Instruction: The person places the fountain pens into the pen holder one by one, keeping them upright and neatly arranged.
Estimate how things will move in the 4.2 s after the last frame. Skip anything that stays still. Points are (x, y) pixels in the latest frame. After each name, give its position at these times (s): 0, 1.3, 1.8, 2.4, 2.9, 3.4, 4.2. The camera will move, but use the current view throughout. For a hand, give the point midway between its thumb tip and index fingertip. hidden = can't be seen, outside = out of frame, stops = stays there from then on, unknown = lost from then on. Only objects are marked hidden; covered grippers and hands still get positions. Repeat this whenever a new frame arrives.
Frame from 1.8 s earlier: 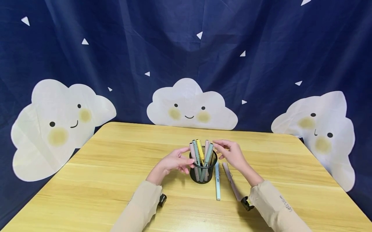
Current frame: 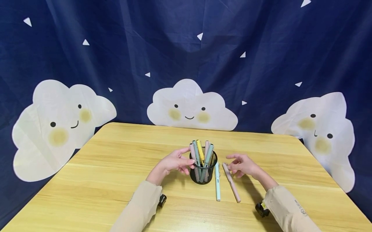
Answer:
pale pink fountain pen: (231, 182) (231, 183) (231, 182) (232, 181) (234, 176) (235, 173) (233, 165)
right hand: (227, 163) (226, 171) (226, 172) (227, 171) (230, 166) (233, 163) (233, 154)

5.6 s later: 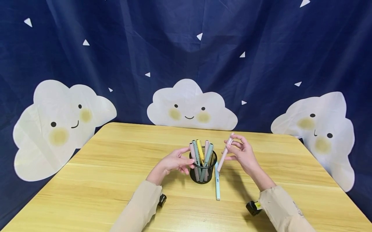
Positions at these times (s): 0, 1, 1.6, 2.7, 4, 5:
pale pink fountain pen: (225, 153) (224, 146) (221, 146) (214, 155) (210, 160) (210, 161)
right hand: (228, 142) (230, 134) (228, 136) (217, 143) stops

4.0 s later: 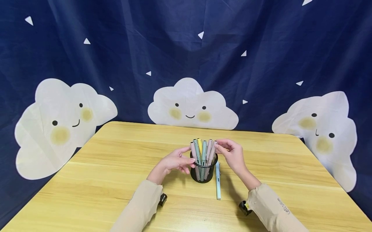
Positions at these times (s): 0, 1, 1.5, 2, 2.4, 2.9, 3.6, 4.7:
right hand: (215, 144) (217, 145) (220, 144) (221, 148) (222, 153) (220, 160) (218, 166) (216, 169)

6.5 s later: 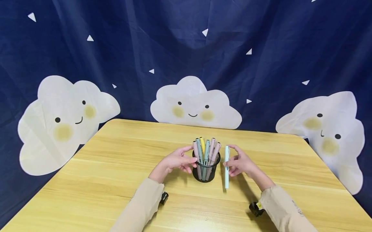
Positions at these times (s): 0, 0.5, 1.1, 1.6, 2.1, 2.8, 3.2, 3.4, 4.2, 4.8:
light blue fountain pen: (227, 167) (231, 156) (232, 145) (228, 143) (221, 147) (216, 155) (213, 158) stops
right hand: (226, 155) (232, 143) (238, 133) (237, 134) (226, 136) (220, 141) (219, 143) (218, 143) (215, 144) (221, 145)

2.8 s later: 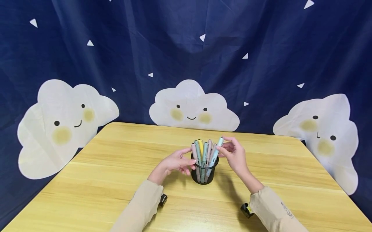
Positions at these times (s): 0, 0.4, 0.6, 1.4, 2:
light blue fountain pen: (214, 157) (212, 160) stops

